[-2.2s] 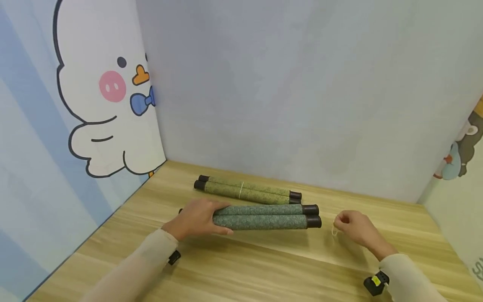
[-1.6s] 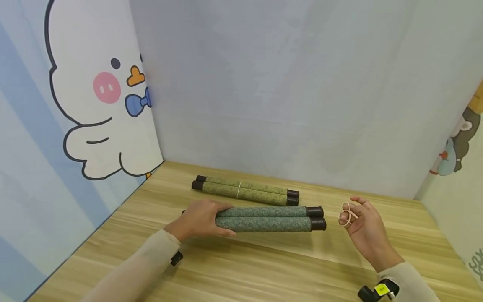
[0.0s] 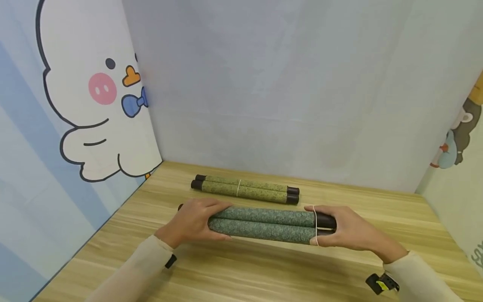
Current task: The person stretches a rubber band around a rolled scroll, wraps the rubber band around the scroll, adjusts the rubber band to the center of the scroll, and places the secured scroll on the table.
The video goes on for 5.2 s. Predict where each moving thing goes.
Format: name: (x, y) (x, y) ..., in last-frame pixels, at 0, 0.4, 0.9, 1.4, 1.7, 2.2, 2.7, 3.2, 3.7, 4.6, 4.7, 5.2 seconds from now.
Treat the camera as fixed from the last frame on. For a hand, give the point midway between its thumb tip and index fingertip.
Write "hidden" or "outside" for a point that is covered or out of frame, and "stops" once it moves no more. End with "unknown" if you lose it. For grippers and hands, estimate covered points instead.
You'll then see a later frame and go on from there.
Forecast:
teal patterned rolled scroll: (255, 223) (256, 226) (259, 218) (256, 212) (260, 207) (244, 192) (257, 188) (266, 200) (269, 208) (263, 218) (262, 220) (261, 229)
white rubber band: (315, 225) (318, 235) (322, 226) (315, 216) (308, 209) (299, 197) (299, 164) (323, 177) (334, 184) (322, 210) (321, 214) (317, 231)
left hand: (229, 218) (231, 218) (233, 214) (236, 211) (238, 207) (226, 197) (238, 197) (246, 211) (248, 218) (234, 219) (234, 219) (230, 222)
right hand: (299, 219) (302, 227) (318, 206) (303, 220) (295, 216) (309, 231) (309, 194) (321, 179) (330, 171) (308, 199) (306, 206) (304, 225)

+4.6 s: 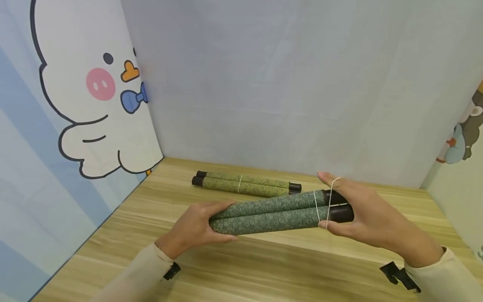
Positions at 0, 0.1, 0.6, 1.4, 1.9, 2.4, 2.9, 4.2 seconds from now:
teal patterned rolled scroll: (264, 216) (263, 217) (261, 226) (265, 228) (268, 223) (263, 225) (265, 229) (272, 232)
white rubber band: (325, 207) (323, 212) (319, 229) (323, 230) (325, 229) (318, 231) (320, 237) (324, 248)
left hand: (235, 216) (234, 216) (230, 219) (234, 222) (237, 219) (239, 219) (242, 222) (249, 225)
right hand: (310, 196) (307, 203) (305, 222) (312, 205) (316, 203) (314, 226) (311, 231) (304, 230)

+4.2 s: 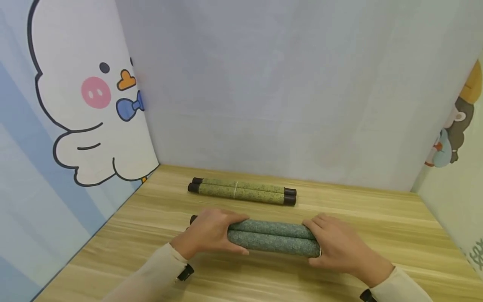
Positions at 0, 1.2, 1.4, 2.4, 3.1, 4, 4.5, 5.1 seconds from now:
teal patterned rolled scroll: (267, 236) (268, 232) (274, 232) (276, 235) (281, 239) (284, 239) stops
white rubber band: (320, 251) (308, 234) (314, 237) (306, 250) hidden hidden (291, 252) (288, 244)
left hand: (245, 229) (247, 227) (250, 227) (253, 230) (257, 233) (262, 233) stops
right hand: (299, 233) (301, 231) (304, 234) (288, 233) (282, 237) (272, 235) stops

